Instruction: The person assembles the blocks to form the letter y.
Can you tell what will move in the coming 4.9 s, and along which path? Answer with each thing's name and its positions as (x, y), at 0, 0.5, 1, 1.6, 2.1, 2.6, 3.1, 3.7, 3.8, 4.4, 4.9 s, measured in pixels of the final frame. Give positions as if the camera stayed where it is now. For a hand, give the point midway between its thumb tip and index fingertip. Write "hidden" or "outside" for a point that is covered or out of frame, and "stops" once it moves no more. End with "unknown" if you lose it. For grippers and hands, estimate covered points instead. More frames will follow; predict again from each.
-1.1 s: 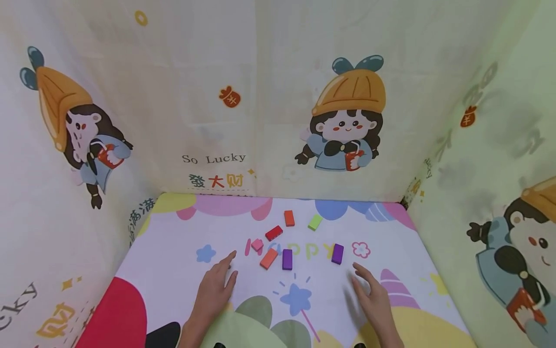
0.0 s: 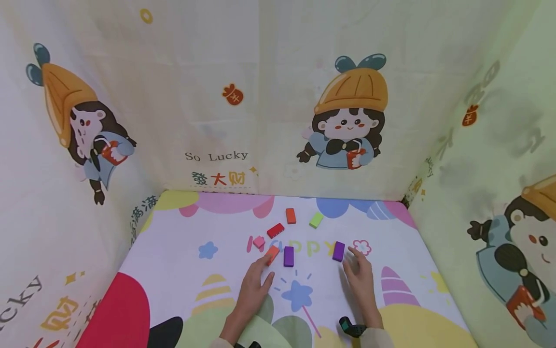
purple block: (339, 251) (339, 250) (337, 251) (330, 250) (324, 248) (318, 244) (313, 240) (313, 236) stops
left hand: (271, 268) (290, 261) (310, 260) (310, 243) (310, 235) (312, 230) (312, 224) (314, 222) (313, 222) (310, 228) (311, 229)
right hand: (348, 258) (346, 256) (342, 256) (335, 256) (327, 254) (321, 250) (316, 245) (315, 242) stops

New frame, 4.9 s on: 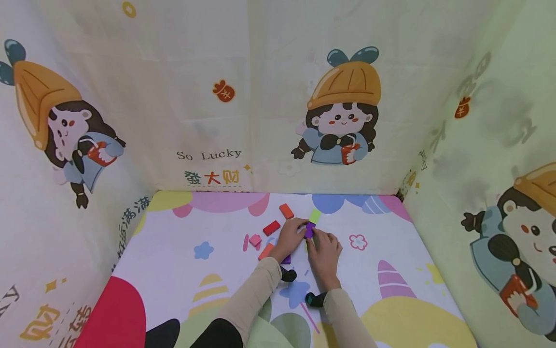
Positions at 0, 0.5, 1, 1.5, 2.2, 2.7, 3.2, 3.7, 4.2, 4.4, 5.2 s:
right hand: (311, 235) (311, 235) (315, 234) (334, 239) (329, 225) (322, 216) (318, 219) stops

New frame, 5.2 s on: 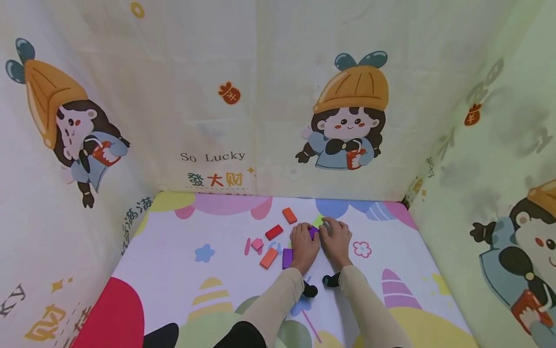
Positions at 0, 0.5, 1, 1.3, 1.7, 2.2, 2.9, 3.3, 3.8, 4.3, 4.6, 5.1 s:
orange block: (289, 216) (289, 216) (289, 216) (289, 216) (289, 216) (289, 216) (289, 216) (291, 216) (290, 217) (294, 224) (296, 227) (297, 230)
left hand: (315, 231) (315, 231) (315, 231) (315, 231) (315, 231) (315, 231) (304, 221) (292, 217) (292, 216) (295, 225) (297, 229) (297, 231)

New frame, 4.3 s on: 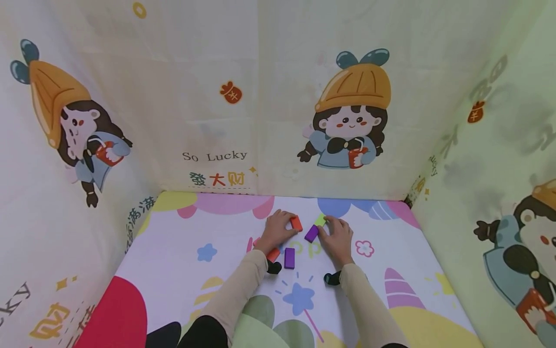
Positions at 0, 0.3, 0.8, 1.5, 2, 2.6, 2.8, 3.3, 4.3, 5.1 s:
red block: (276, 231) (276, 231) (276, 231) (276, 231) (276, 231) (276, 231) (277, 231) (277, 232) (283, 225) (286, 219)
left hand: (297, 224) (299, 228) (299, 230) (300, 231) (299, 232) (287, 233) (283, 234) (277, 236) (286, 227) (286, 220)

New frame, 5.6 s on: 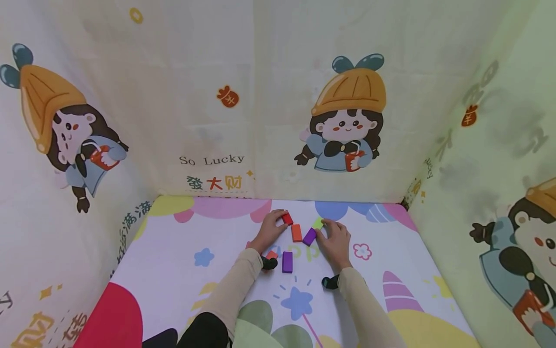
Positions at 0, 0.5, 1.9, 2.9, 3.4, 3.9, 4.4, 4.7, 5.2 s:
left hand: (287, 220) (288, 221) (292, 223) (292, 221) (296, 226) (297, 231) stops

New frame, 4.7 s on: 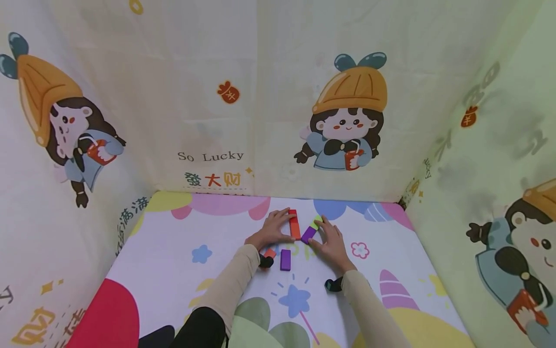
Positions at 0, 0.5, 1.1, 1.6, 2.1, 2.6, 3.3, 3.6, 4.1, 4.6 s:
left hand: (296, 230) (296, 230) (295, 230) (295, 229) (295, 229) (295, 229) (296, 229) (293, 226) (285, 233) (286, 254)

